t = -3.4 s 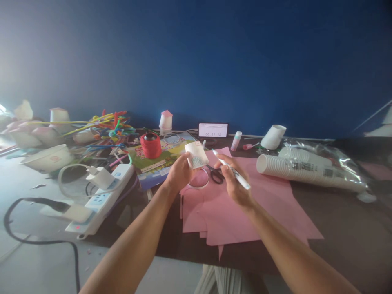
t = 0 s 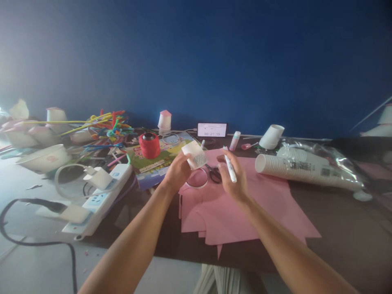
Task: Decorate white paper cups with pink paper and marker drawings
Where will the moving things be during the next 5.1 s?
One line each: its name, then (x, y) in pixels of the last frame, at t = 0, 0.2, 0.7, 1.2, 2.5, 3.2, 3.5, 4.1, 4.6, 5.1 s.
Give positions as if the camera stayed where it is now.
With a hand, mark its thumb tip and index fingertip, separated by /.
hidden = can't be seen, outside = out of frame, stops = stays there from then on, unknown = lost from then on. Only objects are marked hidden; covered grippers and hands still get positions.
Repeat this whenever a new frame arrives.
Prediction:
trimmed white paper cup: (194, 154) (194, 155) (196, 156) hidden (198, 159) stops
right hand: (220, 165)/(221, 151) (222, 164)/(221, 151) (219, 167)/(218, 152) (217, 170)/(216, 155) (222, 162)/(220, 165) (222, 161)/(219, 167) stops

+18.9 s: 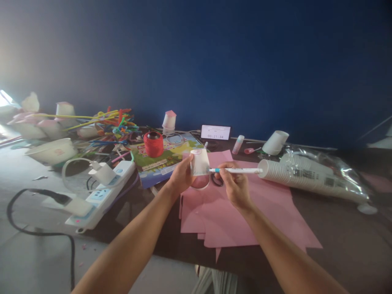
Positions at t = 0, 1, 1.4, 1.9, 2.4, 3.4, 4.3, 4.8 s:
white marker with teal band: (236, 170) (238, 169) (238, 168) (237, 168) (239, 168) (246, 166) (238, 170) (236, 171)
right hand: (222, 168)/(219, 171) (224, 167)/(222, 170) (225, 165)/(223, 168) (224, 166)/(221, 169) (225, 165)/(223, 168) (234, 161)/(230, 159) (226, 165)/(219, 163) (222, 168)/(220, 168)

